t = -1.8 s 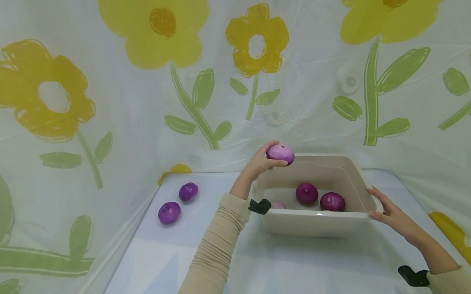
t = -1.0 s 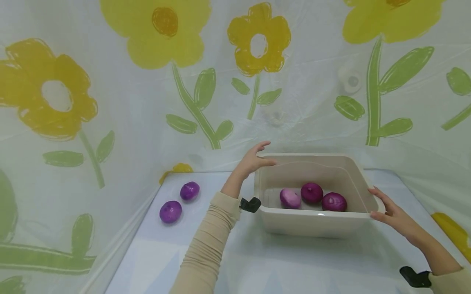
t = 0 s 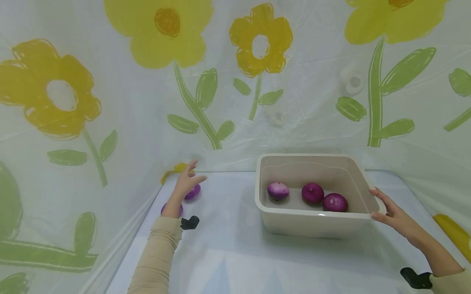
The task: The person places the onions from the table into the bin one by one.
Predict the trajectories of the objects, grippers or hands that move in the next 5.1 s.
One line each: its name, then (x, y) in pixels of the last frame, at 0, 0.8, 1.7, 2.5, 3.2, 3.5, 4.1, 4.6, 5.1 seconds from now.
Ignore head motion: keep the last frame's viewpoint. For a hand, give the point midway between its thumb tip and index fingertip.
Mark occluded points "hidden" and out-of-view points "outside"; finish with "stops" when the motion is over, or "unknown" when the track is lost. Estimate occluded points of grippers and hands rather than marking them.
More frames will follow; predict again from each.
large purple onion: (171, 210) (173, 211) (174, 209) (175, 193) (183, 180) (187, 175) (204, 164) (226, 156) (252, 155)
left hand: (199, 168) (172, 201) (172, 207) (174, 191) (181, 177) (186, 171) (204, 159) (226, 150) (254, 150)

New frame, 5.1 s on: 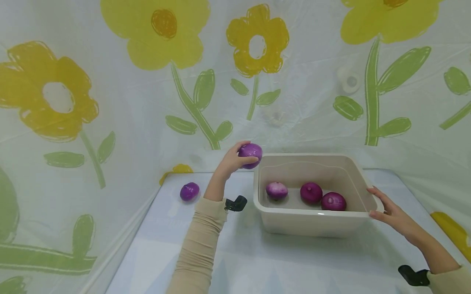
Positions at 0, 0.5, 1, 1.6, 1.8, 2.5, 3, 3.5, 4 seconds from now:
large purple onion: (250, 155) (279, 164) (287, 181) (297, 206) stops
left hand: (252, 151) (282, 158) (288, 165) (257, 157) (237, 158) (190, 179) (186, 187) (189, 190) (194, 193)

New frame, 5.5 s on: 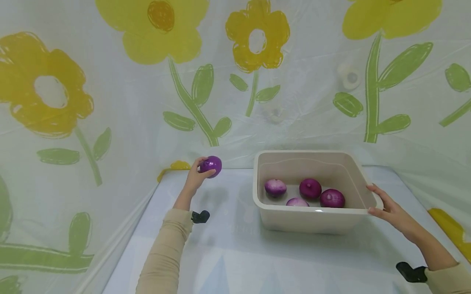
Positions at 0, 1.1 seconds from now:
small purple onion: (210, 167) (265, 151)
left hand: (209, 164) (264, 149)

